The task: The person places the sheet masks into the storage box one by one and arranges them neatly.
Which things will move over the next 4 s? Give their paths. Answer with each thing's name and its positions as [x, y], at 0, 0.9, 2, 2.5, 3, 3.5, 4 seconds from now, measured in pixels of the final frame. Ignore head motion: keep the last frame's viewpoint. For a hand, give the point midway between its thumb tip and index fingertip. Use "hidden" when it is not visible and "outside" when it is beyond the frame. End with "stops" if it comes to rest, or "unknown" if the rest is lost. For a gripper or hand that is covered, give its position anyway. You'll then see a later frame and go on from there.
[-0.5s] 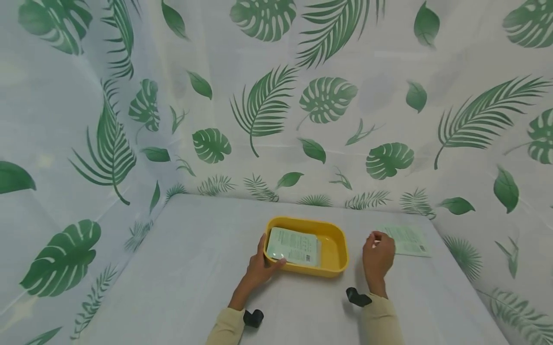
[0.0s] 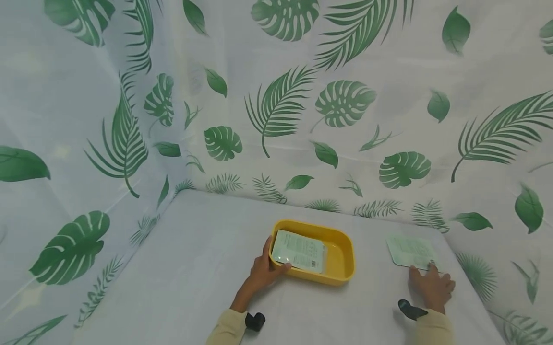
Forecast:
pale green sheet mask packet: [412, 253] [409, 250] [406, 265] [395, 241] [320, 245] [299, 249] [299, 249]
right hand: [431, 267] [436, 272] [438, 281] [419, 254] [352, 249] [330, 249] [333, 252]

